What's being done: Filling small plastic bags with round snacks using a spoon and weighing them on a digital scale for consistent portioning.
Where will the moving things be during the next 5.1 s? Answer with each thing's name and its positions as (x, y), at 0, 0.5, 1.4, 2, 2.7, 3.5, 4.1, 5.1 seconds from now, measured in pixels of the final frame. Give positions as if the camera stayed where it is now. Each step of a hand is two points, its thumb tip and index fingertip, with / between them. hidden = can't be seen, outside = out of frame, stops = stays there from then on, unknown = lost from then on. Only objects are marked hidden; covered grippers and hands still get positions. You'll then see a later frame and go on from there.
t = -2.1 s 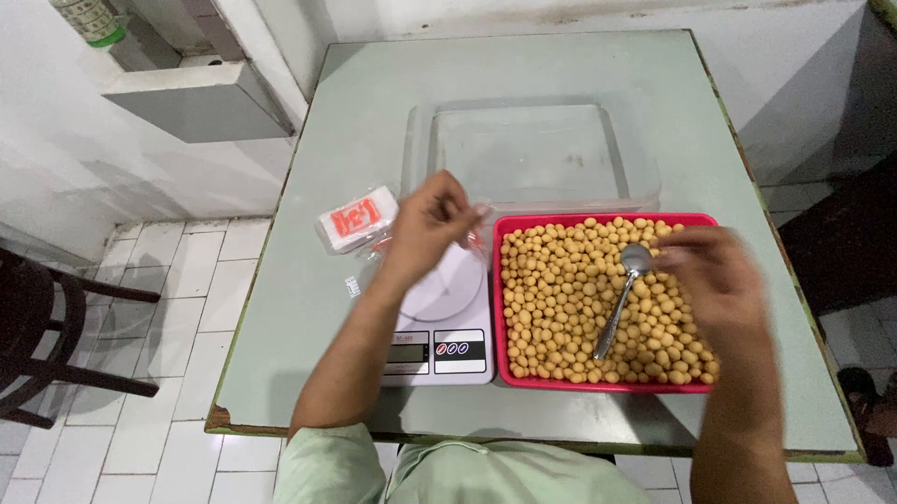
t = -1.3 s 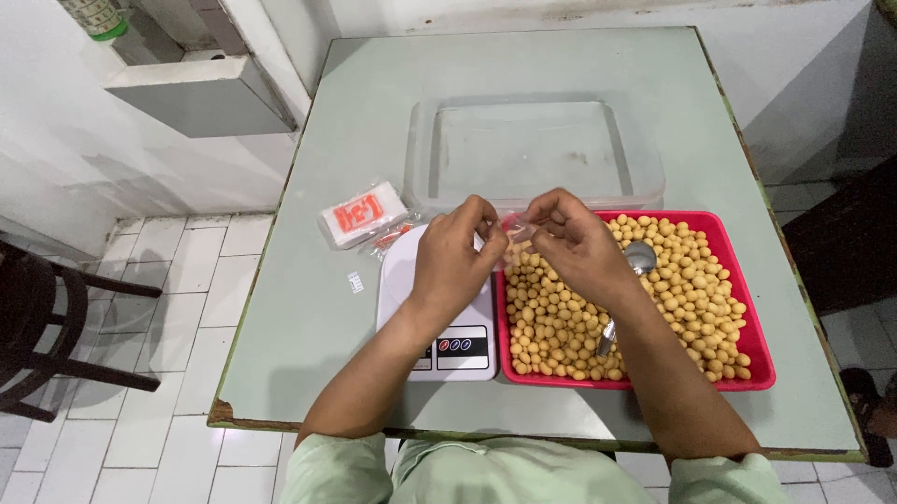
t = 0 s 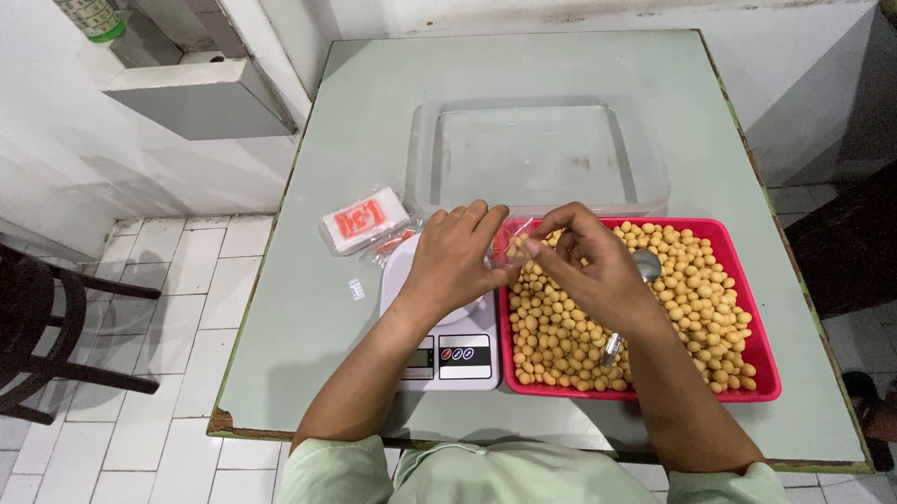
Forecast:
small clear plastic bag with orange print: (513, 245) (511, 247) (532, 263) (542, 273) (547, 273) (540, 263) (538, 267) (536, 258)
metal spoon: (629, 304) (629, 304) (631, 310) (629, 299) (733, 266) (697, 255) (604, 241) (672, 247)
left hand: (518, 271)/(505, 212) (513, 270)/(506, 212) (536, 293)/(533, 252) (541, 309)/(545, 253) (546, 304)/(545, 262) (537, 291)/(532, 261) (544, 297)/(539, 256) (540, 279)/(528, 258)
right hand: (532, 254)/(540, 239) (522, 230)/(517, 234) (640, 351)/(608, 344) (630, 338)/(610, 322) (807, 247)/(789, 252) (761, 231)/(742, 242) (648, 204)/(636, 216) (714, 226)/(705, 232)

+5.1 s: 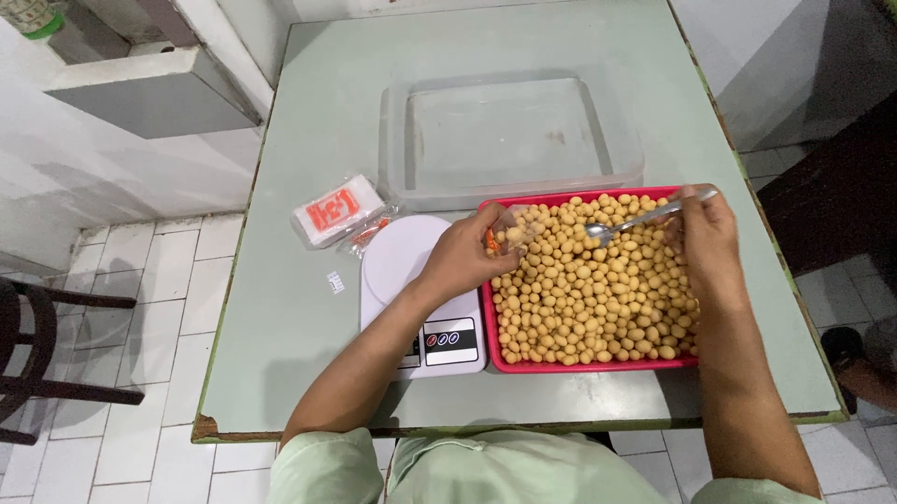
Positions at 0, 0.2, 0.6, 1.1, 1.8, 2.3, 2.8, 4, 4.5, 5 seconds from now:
small clear plastic bag with orange print: (512, 235) (514, 238) (517, 240) (513, 243) (512, 233) (514, 238) (524, 238) (454, 239) (465, 273) (473, 288)
metal spoon: (648, 216) (660, 215) (643, 196) (574, 219) (627, 224) (669, 208) (603, 203) (621, 270) stops
left hand: (516, 256)/(504, 236) (516, 259)/(508, 238) (522, 266)/(511, 243) (530, 272)/(519, 234) (527, 264)/(513, 231) (528, 263)/(514, 232) (532, 271)/(525, 234) (465, 245)/(463, 220) (483, 279)/(471, 250) (461, 264)/(469, 248)
right hand: (687, 192)/(679, 198) (712, 182)/(703, 194) (700, 155)/(684, 171) (603, 203)/(589, 206) (667, 193)/(652, 204) (726, 176)/(713, 192) (649, 161)/(637, 177) (667, 232)/(670, 228) (483, 283)/(483, 248) (497, 260)/(496, 253)

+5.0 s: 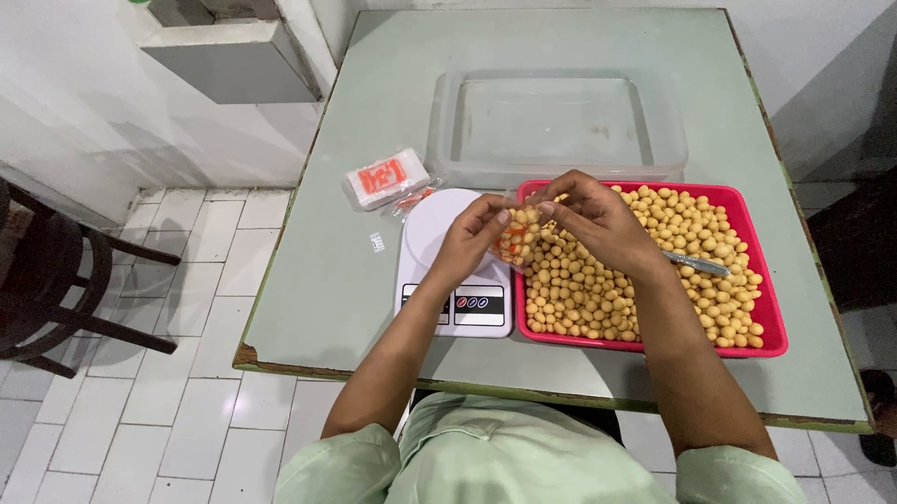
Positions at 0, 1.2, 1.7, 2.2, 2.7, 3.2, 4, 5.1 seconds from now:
small clear plastic bag with orange print: (517, 235) (516, 278) (511, 298) (512, 303) (514, 305) (510, 308) (524, 304) (403, 254)
left hand: (508, 214)/(516, 202) (512, 247)/(508, 241) (509, 272)/(510, 272) (505, 271)/(504, 277) (502, 274)/(504, 271) (500, 273)/(499, 276) (538, 320)/(536, 278) (416, 277)/(400, 249)
right hand: (545, 207)/(544, 201) (534, 248)/(532, 242) (522, 279)/(527, 264) (523, 281)/(522, 280) (527, 281)/(522, 285) (525, 287)/(520, 289) (539, 294)/(548, 278) (475, 334)/(455, 325)

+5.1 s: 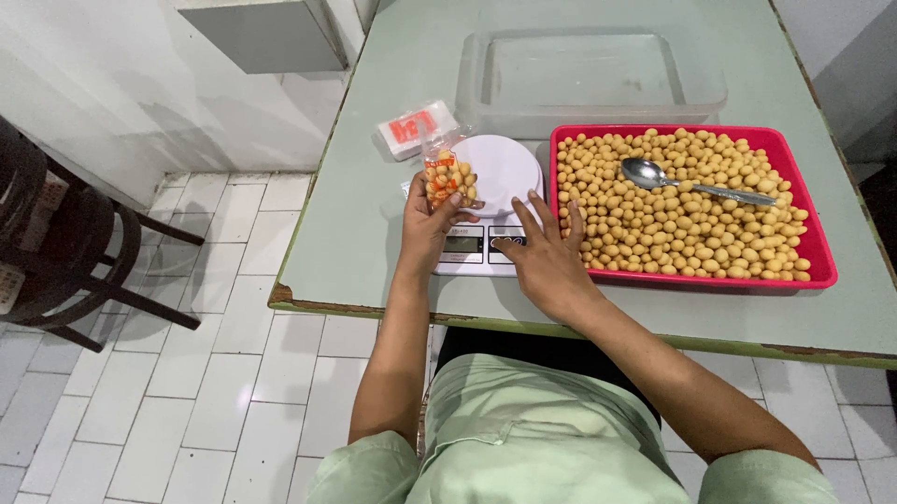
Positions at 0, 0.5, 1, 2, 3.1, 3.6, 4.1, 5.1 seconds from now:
small clear plastic bag with orange print: (447, 175) (441, 177) (440, 175) (472, 199) (482, 174) (485, 175) (486, 174) (521, 146)
left hand: (460, 197)/(443, 171) (451, 198)/(435, 173) (451, 200)/(434, 173) (481, 219)/(471, 189) (381, 188)/(401, 176) (378, 189)/(401, 177) (375, 191)/(400, 178) (516, 111)/(529, 113)
right hand: (519, 256)/(497, 249) (618, 197)/(610, 183) (615, 213)/(607, 209) (491, 187)/(492, 132) (513, 139)/(519, 142) (517, 139)/(523, 143) (519, 142)/(525, 144) (529, 100)/(539, 82)

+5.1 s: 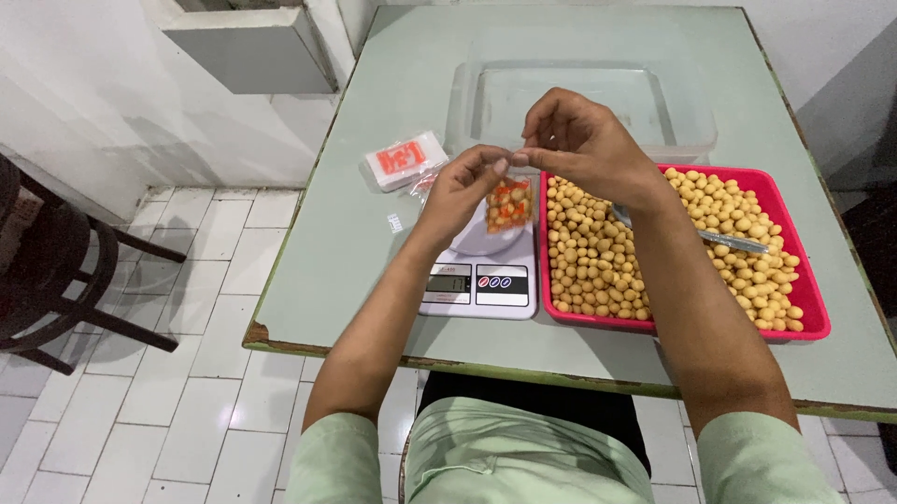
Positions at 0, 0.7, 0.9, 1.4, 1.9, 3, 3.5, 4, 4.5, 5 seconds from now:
small clear plastic bag with orange print: (509, 200) (526, 139) (522, 129) (505, 97) (511, 45) (495, 56) stops
small clear plastic bag with orange print: hidden hidden hidden hidden hidden hidden hidden (397, 148) (406, 149) (419, 74)
left hand: (504, 163)/(518, 164) (516, 92)/(519, 91) (508, 79)/(513, 81) (491, 44)/(496, 43) (414, 135)/(423, 129) (411, 161)/(422, 156) (446, 188)/(448, 182) (455, 199)/(457, 195) (458, 205)/(461, 201) (434, 193)/(430, 173)
right hand: (517, 155)/(528, 137) (533, 102)/(553, 101) (536, 88)/(556, 87) (528, 33)/(529, 37) outside (504, 10)/(519, 4) (446, 102)/(437, 105) (422, 134)/(426, 123) (437, 121)/(427, 120) (440, 34)/(428, 34)

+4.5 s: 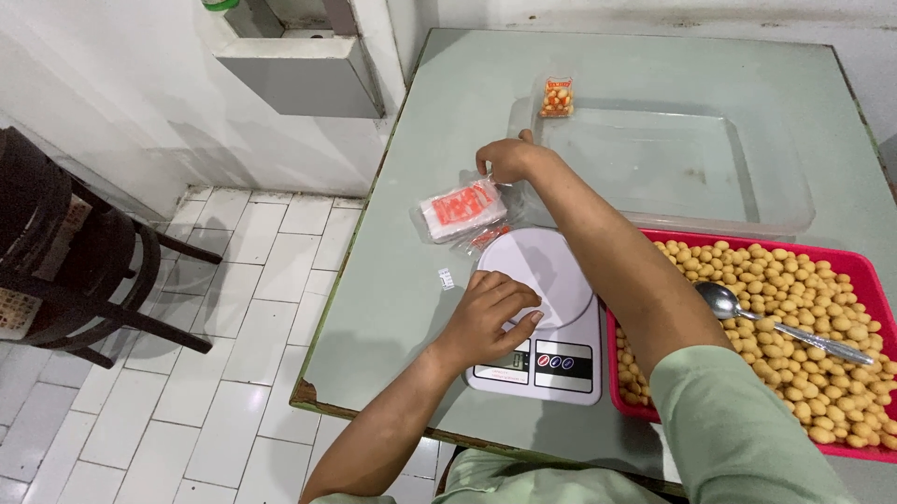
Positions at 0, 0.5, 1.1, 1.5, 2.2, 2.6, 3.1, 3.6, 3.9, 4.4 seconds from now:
small clear plastic bag with orange print: (462, 203) (508, 174) (622, 340) (654, 368) (652, 384) (648, 385) stops
left hand: (540, 314)/(541, 307) (513, 299)/(510, 276) (620, 301)/(623, 296) (648, 342)/(616, 347) (638, 374)/(614, 345) (646, 371)/(638, 335) (643, 383)/(637, 352) (656, 387)/(640, 358) (666, 396)/(645, 362) (671, 404)/(651, 364)
right hand: (499, 177)/(487, 174) (537, 134)/(521, 129) (658, 326)/(667, 294) (686, 375)/(694, 373) (697, 378)/(670, 374) (679, 409)/(650, 399) (670, 421)/(652, 405) (821, 399)/(803, 375) (857, 384)/(863, 370) (858, 373)/(867, 360)

